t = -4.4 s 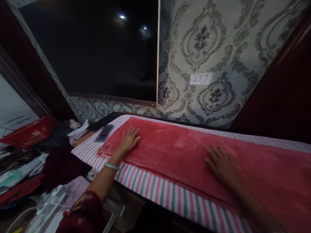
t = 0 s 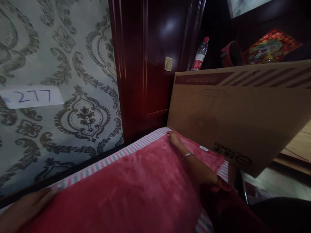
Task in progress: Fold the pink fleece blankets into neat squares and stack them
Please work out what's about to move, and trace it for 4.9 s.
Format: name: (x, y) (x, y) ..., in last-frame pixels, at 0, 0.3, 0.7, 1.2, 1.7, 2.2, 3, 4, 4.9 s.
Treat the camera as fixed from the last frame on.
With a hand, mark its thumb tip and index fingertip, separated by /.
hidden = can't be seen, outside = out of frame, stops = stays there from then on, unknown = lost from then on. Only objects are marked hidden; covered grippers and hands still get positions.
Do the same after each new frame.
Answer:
pink fleece blanket: (112, 207) (129, 196) (134, 192) (134, 191) (133, 194) outside stops
right hand: (166, 137)/(163, 132) (172, 133)/(169, 129) (168, 133)/(169, 131) (173, 134)/(170, 130) (174, 139)/(171, 135) (173, 139)/(171, 135) (151, 163)/(146, 147) (174, 141)/(173, 136) (165, 144)/(163, 138)

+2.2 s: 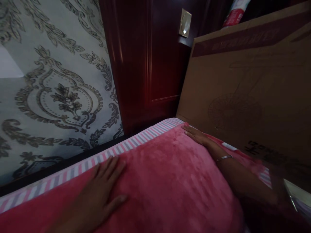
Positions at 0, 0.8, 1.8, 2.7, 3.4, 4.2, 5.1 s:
left hand: (119, 190)/(121, 161) (123, 199)/(125, 167) (123, 197)/(125, 167) (128, 200)/(125, 168) outside/(136, 213) outside/(142, 223) outside
right hand: (184, 132)/(181, 128) (155, 165)/(147, 143) (184, 135)/(182, 129) (173, 139)/(171, 131) (207, 150)/(204, 141) unknown

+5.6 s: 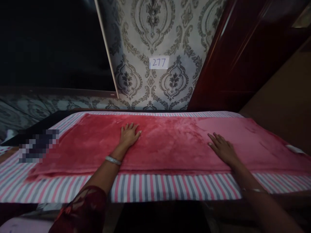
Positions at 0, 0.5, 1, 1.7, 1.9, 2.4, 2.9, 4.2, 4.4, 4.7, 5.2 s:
pink fleece blanket: (163, 142) (163, 142) (159, 142) (158, 140) (158, 139) (156, 139) (173, 144) (162, 145) (162, 144) (161, 144) (164, 144)
left hand: (140, 132)/(138, 125) (141, 135)/(141, 132) (171, 166)/(174, 164) (173, 166)/(176, 163) (168, 163)/(174, 162) (172, 167)/(174, 167) (145, 158)/(149, 149) (49, 160)/(44, 170) (50, 161)/(44, 165) (47, 161)/(41, 164) (92, 121)/(91, 117)
right hand: (209, 143)/(207, 135) (212, 149)/(209, 141) (214, 166)/(209, 159) (209, 167)/(204, 160) (204, 166)/(198, 163) (202, 159)/(197, 157) (181, 163)/(177, 151) unknown

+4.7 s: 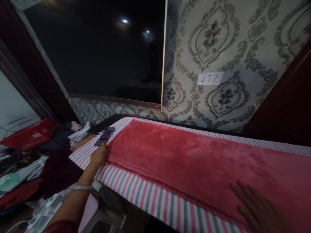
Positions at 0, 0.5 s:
left hand: (109, 148)/(105, 148) (138, 124)/(137, 120)

